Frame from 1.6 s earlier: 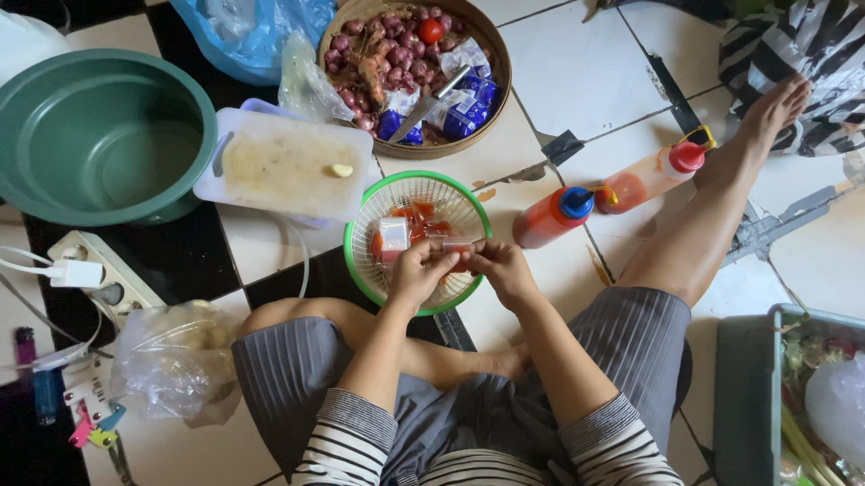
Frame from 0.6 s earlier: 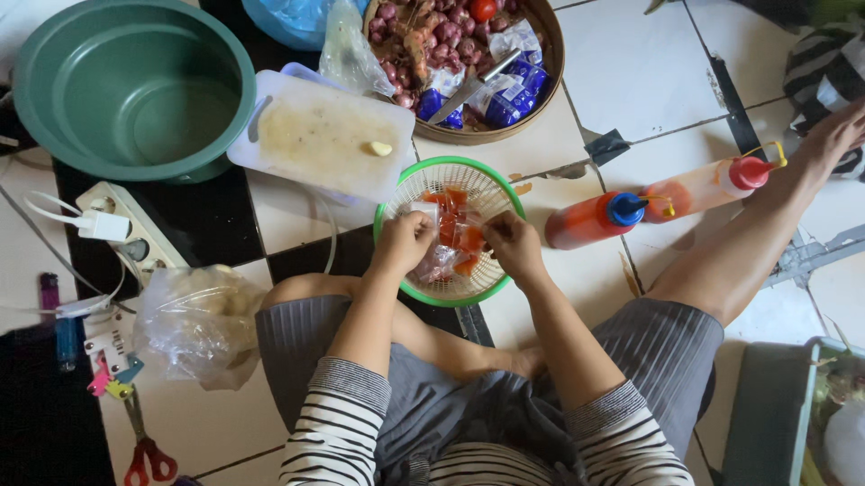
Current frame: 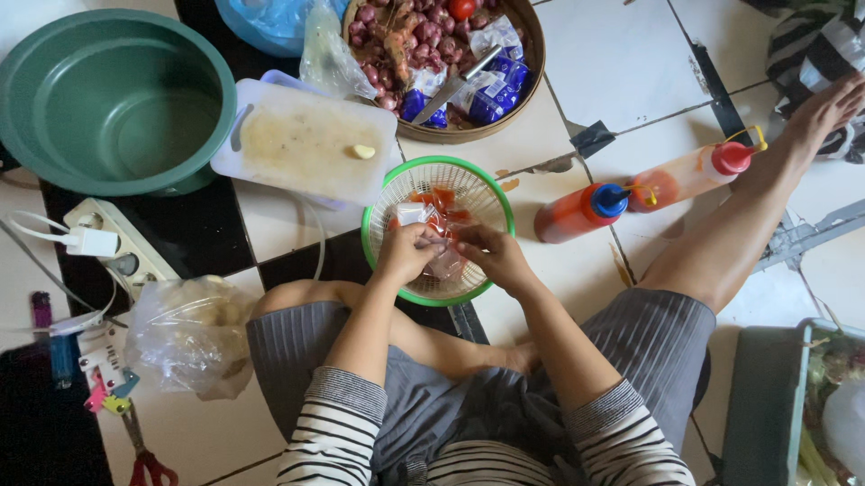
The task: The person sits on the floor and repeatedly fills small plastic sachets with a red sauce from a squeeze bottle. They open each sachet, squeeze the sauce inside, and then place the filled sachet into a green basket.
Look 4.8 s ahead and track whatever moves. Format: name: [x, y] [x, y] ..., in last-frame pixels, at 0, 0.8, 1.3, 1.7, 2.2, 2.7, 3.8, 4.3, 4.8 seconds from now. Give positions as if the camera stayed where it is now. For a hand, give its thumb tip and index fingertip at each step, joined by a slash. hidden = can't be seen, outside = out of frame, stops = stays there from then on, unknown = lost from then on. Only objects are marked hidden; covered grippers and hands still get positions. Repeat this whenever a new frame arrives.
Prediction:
small clear plastic sachet: [447, 252] [460, 239] stops
left hand: [443, 250]/[442, 243] [448, 231]/[447, 225] [466, 239]/[465, 228] [459, 237]/[460, 234] [454, 242]/[457, 231] [459, 237]/[458, 236] [453, 243]/[450, 246] [452, 243]/[449, 244] [459, 248]/[463, 220]
right hand: [456, 245]/[455, 230] [472, 234]/[474, 229] [470, 239]/[482, 218] [461, 247]/[478, 226] [464, 243]/[479, 227] [460, 246]/[479, 229] [465, 241]/[481, 230] [467, 239]/[480, 221] [476, 237]/[486, 216]

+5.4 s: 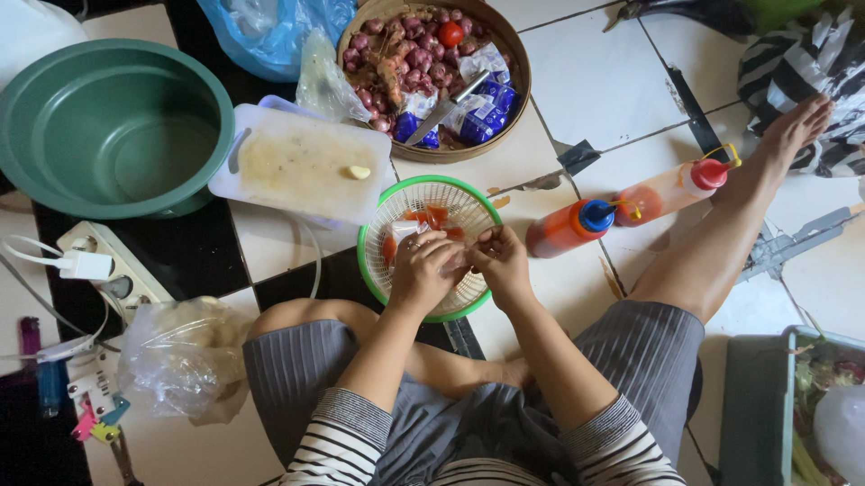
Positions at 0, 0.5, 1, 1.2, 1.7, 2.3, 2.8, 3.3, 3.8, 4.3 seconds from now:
blue-capped squeeze bottle of red sauce: [568, 228] [568, 228] [563, 230] [561, 233] [594, 226] [565, 204] [540, 207] stops
small clear plastic sachet: [458, 258] [474, 248] [539, 241] [536, 244] [500, 243] [448, 246] stops
left hand: [461, 264]/[464, 247] [488, 256]/[488, 231] [563, 254]/[549, 226] [565, 257]/[549, 232] [524, 254]/[518, 224] [459, 254]/[455, 228] [471, 251]/[461, 226] stops
right hand: [469, 252]/[482, 239] [505, 241]/[509, 236] [596, 232]/[564, 254] [587, 215]/[558, 243] [614, 224]/[599, 216] [555, 203]/[597, 189] [522, 207]/[568, 190] [524, 206]/[559, 187] [524, 202]/[563, 187] [532, 201]/[569, 189]

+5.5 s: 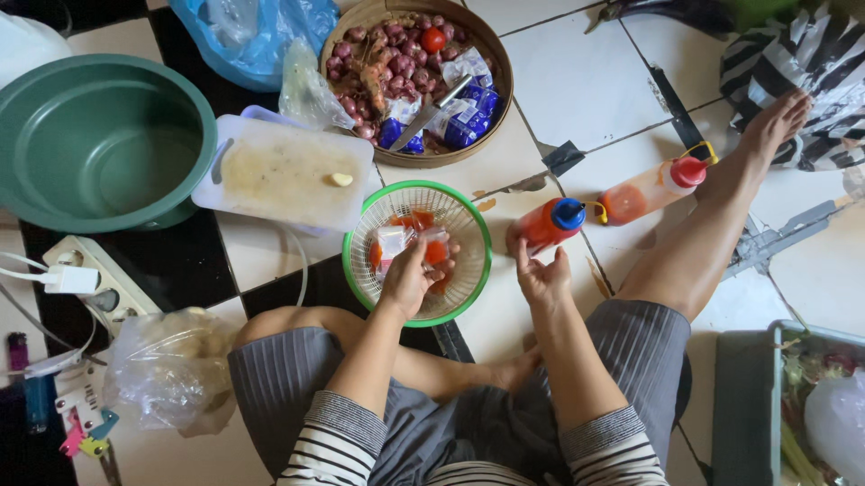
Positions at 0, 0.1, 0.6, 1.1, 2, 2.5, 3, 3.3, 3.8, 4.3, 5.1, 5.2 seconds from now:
small clear plastic sachet: [434, 248] [434, 247] [451, 248] [456, 260] [450, 263] [447, 261] [446, 250] [453, 253] [454, 245] [425, 246] hidden hidden
left hand: [423, 236]/[441, 236] [416, 233]/[445, 233] [448, 255]/[432, 225] [457, 254]/[455, 246] [446, 255]/[445, 258] [441, 250]/[442, 253] [433, 259]/[439, 264] [452, 251]/[449, 251] [431, 229]/[440, 242] [420, 285]/[421, 277] [426, 267]/[427, 266] [422, 265]/[422, 266]
right hand: [553, 242]/[522, 253] [541, 254]/[525, 261] [464, 253]/[471, 233] [460, 258]/[466, 234] [452, 258]/[453, 253] [455, 249]/[452, 252] [458, 250]/[462, 222] [466, 247]/[470, 218] [469, 239]/[472, 246] [459, 263]/[455, 249] [437, 263]/[438, 241] [440, 260]/[439, 242]

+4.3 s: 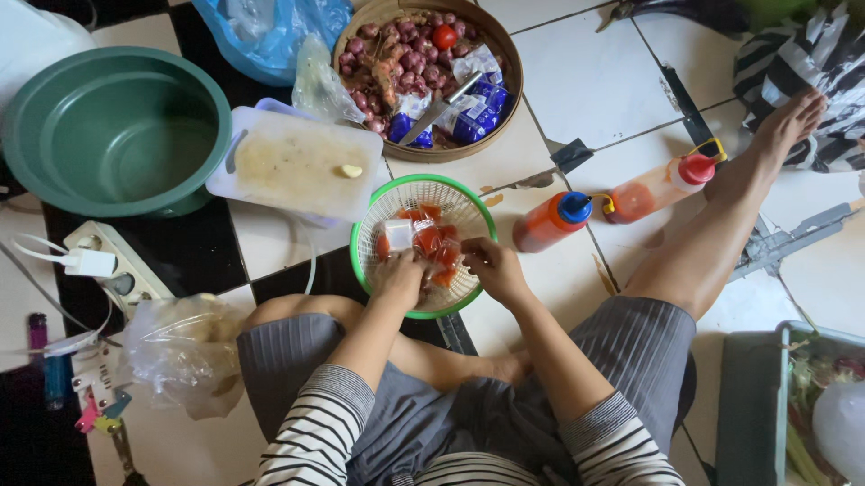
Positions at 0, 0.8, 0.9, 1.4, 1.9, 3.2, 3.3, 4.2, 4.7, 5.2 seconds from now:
small clear plastic sachet: hidden [436, 255] [436, 253] [478, 239] [482, 235] [461, 256] [461, 257] [466, 263] [469, 259] [471, 253]
left hand: [424, 277]/[425, 269] [430, 259]/[431, 258] [427, 258]/[427, 258] [470, 241]/[466, 232] [479, 240]/[479, 238] [456, 262]/[457, 263] [456, 264]/[456, 268] [471, 274]/[472, 249] [482, 271]/[480, 248] [461, 245]/[460, 238]
right hand: [463, 256]/[460, 242] [440, 253]/[442, 233] [443, 251]/[443, 233] [470, 243]/[473, 230] [469, 248]/[474, 243] [463, 261]/[464, 260] [466, 263]/[465, 262] [474, 259]/[475, 257] [484, 254]/[486, 253] [486, 256]/[487, 251]

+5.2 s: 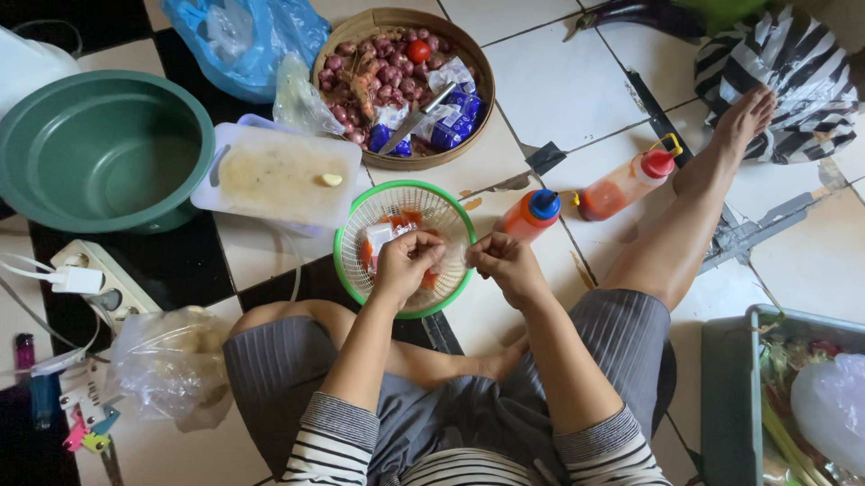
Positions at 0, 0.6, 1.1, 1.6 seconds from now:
left hand: [444, 248]/[442, 241] [458, 258]/[458, 253] [453, 263]/[454, 257] [467, 273]/[459, 243]

